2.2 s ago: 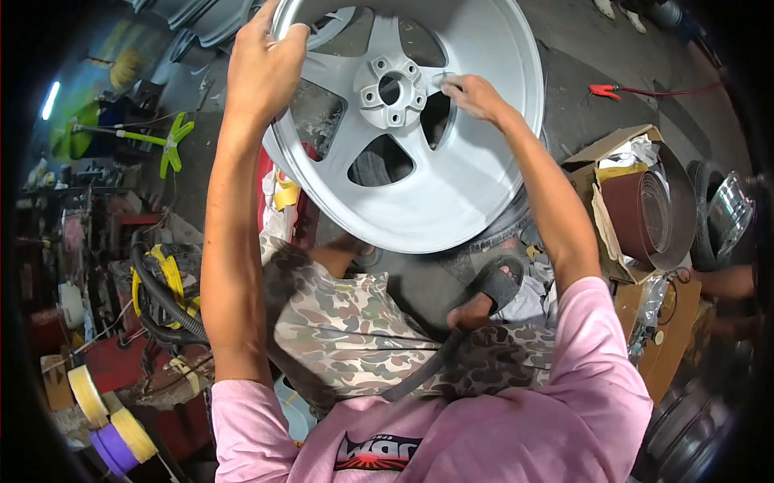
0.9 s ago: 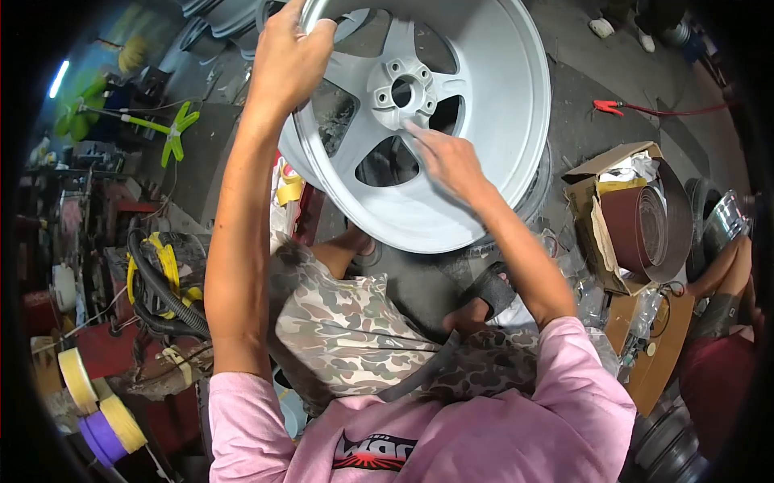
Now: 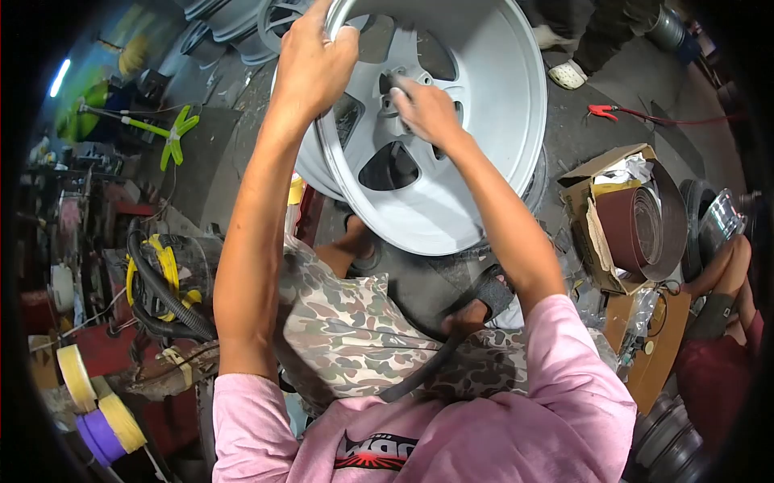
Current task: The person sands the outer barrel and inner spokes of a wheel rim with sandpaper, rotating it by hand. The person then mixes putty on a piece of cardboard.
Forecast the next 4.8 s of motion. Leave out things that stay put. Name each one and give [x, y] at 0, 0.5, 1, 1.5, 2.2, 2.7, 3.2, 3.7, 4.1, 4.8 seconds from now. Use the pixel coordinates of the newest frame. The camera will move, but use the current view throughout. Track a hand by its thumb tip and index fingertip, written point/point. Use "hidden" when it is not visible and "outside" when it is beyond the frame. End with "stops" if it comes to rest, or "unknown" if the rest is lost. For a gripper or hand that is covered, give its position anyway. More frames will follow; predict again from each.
grey five-spoke wheel rim: [411, 106] [415, 108] [411, 111] [424, 97] [428, 100] stops
grey sandpaper piece: [389, 82] [444, 92] [418, 105] [430, 112] [429, 106] [423, 97] [423, 98] [432, 82] [392, 88] [405, 126]
left hand: [347, 26]/outside [343, 25]/outside [356, 27]/outside [344, 27]/[343, 6] [341, 26]/[338, 3] [338, 29]/[340, 4] stops
right hand: [395, 100]/[395, 89] [437, 108]/[436, 96] [421, 112]/[425, 110] [430, 126]/[431, 105] [439, 124]/[428, 98] [430, 118]/[424, 91] [431, 120]/[423, 95] [425, 95]/[428, 81] [405, 104]/[403, 83] [415, 143]/[403, 121]

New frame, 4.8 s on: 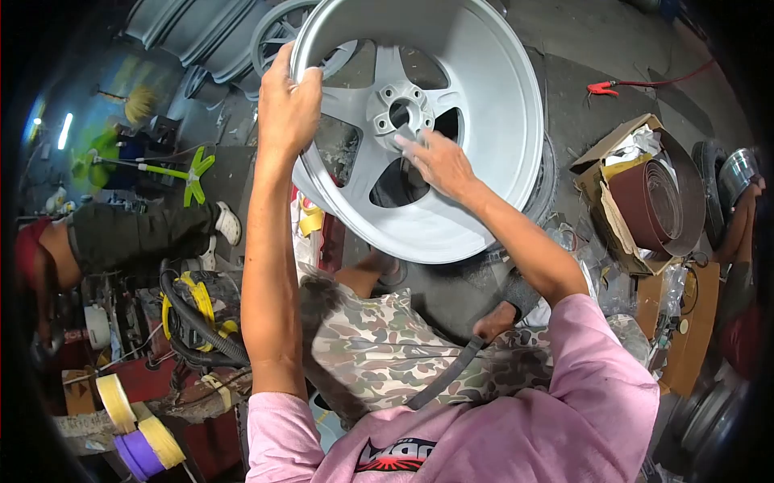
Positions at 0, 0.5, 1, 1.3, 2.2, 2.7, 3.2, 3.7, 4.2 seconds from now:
grey five-spoke wheel rim: [409, 123] [408, 122] [407, 128] [404, 125] [407, 131] [401, 138] [399, 139] [407, 134] [408, 132]
grey sandpaper piece: [403, 142] [417, 160] [453, 147] [442, 183] [454, 176] [419, 204] [396, 206] [359, 151] [382, 207]
right hand: [416, 158]/[400, 138] [414, 173]/[410, 165] [448, 159]/[443, 151] [440, 197]/[441, 185] [454, 186]/[452, 176] [424, 200]/[423, 199] [397, 194]/[392, 196] [355, 153]/[345, 161] [384, 207]/[378, 207]

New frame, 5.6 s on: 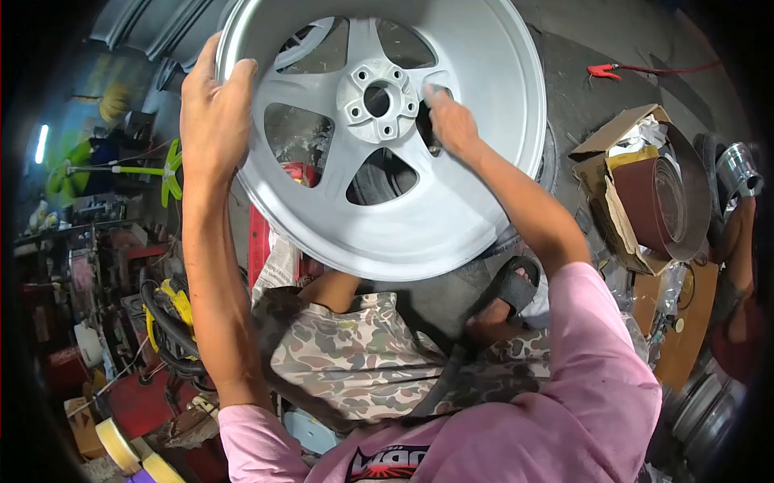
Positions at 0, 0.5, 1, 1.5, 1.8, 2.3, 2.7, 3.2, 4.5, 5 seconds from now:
grey five-spoke wheel rim: [382, 115] [381, 112] [384, 114] [384, 113] [378, 107] [371, 109] [377, 118] [384, 125] [356, 156] [322, 193]
grey sandpaper piece: [432, 92] [424, 92] [448, 84] [438, 82] [428, 87] [376, 55] [340, 130] [382, 204] [520, 108] [540, 140]
left hand: [254, 58]/[251, 35] [253, 59]/[247, 34] [257, 57]/[256, 27] [256, 55]/[252, 26] [252, 57]/[251, 28] [256, 62]/[256, 33] [261, 57]/[261, 30] [252, 61]/[253, 28] [264, 55]/[272, 30] [307, 40]/[307, 5]
right hand: [437, 110]/[436, 88] [430, 103]/[422, 78] [445, 99]/[436, 78] [440, 91]/[436, 87] [431, 77]/[424, 83] [360, 60]/[369, 55] [348, 142]/[352, 136] [376, 232]/[378, 226] [502, 140]/[496, 107] [392, 311]/[395, 273]

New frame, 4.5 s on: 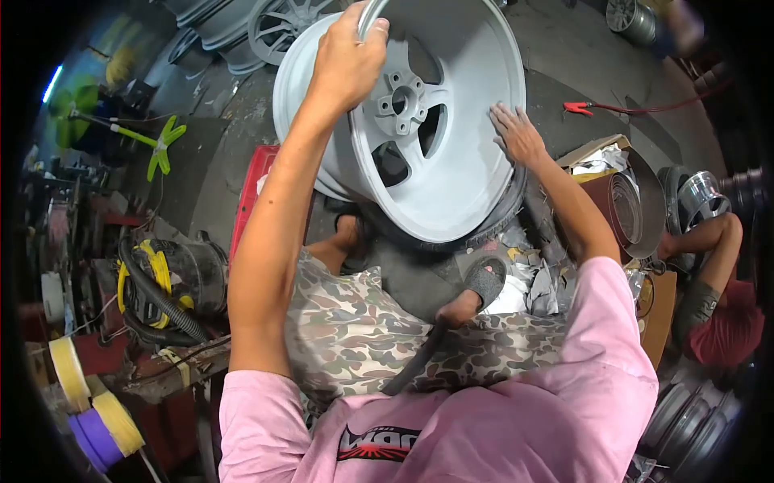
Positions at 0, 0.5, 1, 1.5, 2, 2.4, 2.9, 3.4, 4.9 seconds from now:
grey five-spoke wheel rim: [409, 111] [381, 128] [408, 119] [433, 121] [436, 161] [431, 149] [458, 116] [473, 105] [448, 143]
grey sandpaper piece: [505, 124] [522, 142] [546, 172] [584, 230] [559, 240] [548, 152] [602, 109] [622, 120] [584, 130]
left hand: [377, 25]/[377, 15] [421, 26]/[413, 9] [329, 104]/[304, 104] [359, 95]/[337, 106] [534, 131]/[511, 133] [433, 46]/[445, 55] [322, 136]/[319, 145] [352, 114]/[355, 120] [327, 75]/[329, 100]
right hand: [488, 148]/[486, 122] [406, 246]/[406, 222] [432, 239]/[437, 217] [604, 238]/[597, 204] [527, 224]/[542, 199] [522, 139]/[539, 135] [582, 94]/[595, 100] [601, 101]/[604, 102] [568, 119]/[576, 125]

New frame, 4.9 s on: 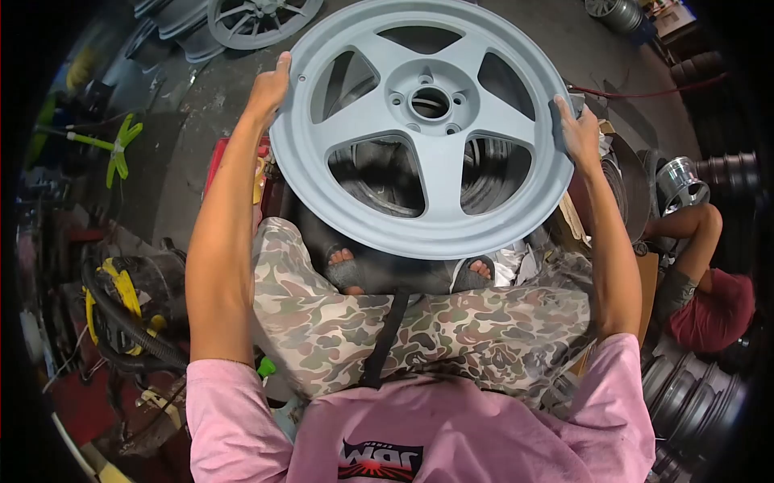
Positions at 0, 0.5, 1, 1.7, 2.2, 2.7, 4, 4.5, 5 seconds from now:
grey sandpaper piece: [573, 109] [571, 104] [568, 101] [560, 100] [557, 99] [561, 103] [583, 114] [547, 217] [504, 299]
left hand: [287, 52]/[290, 80] [288, 52]/[283, 82] [291, 50]/[277, 77] [287, 54]/[266, 82] [297, 50]/[278, 81] [299, 52]/[289, 78] [314, 40]/[304, 61] [382, 63]/[368, 69] [442, 196]/[394, 200]
right hand: [557, 97]/[564, 103] [553, 98]/[559, 103] [552, 99]/[561, 99] [552, 104]/[553, 103] [542, 99]/[548, 98] [545, 98]/[546, 101] [594, 115]/[580, 120] [513, 309]/[508, 309] [500, 296]/[500, 299]

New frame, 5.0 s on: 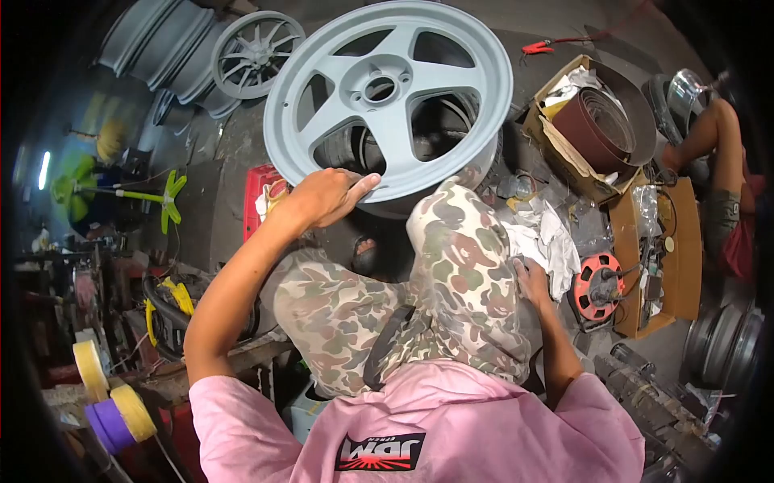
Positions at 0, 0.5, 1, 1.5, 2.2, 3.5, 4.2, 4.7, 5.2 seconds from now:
small cardboard piece with red putty: hidden [569, 370] [569, 370] [565, 369] [568, 371] [534, 239] [441, 240] [469, 252] [480, 266]
left hand: [374, 177]/[351, 192] [383, 220]/[365, 200] [465, 215]/[435, 206] [503, 254]/[486, 246] [542, 289]/[530, 280] [514, 230]/[511, 232] [420, 213]/[417, 215] [436, 230]/[440, 227] [461, 253]/[463, 254]
right hand: [516, 261]/[520, 265] [521, 266]/[526, 268] [528, 356]/[513, 368] [549, 376]/[559, 378] [554, 377]/[561, 378] [531, 295]/[532, 293] [547, 330]/[553, 323] [553, 378]/[579, 374] [549, 374]/[581, 370]

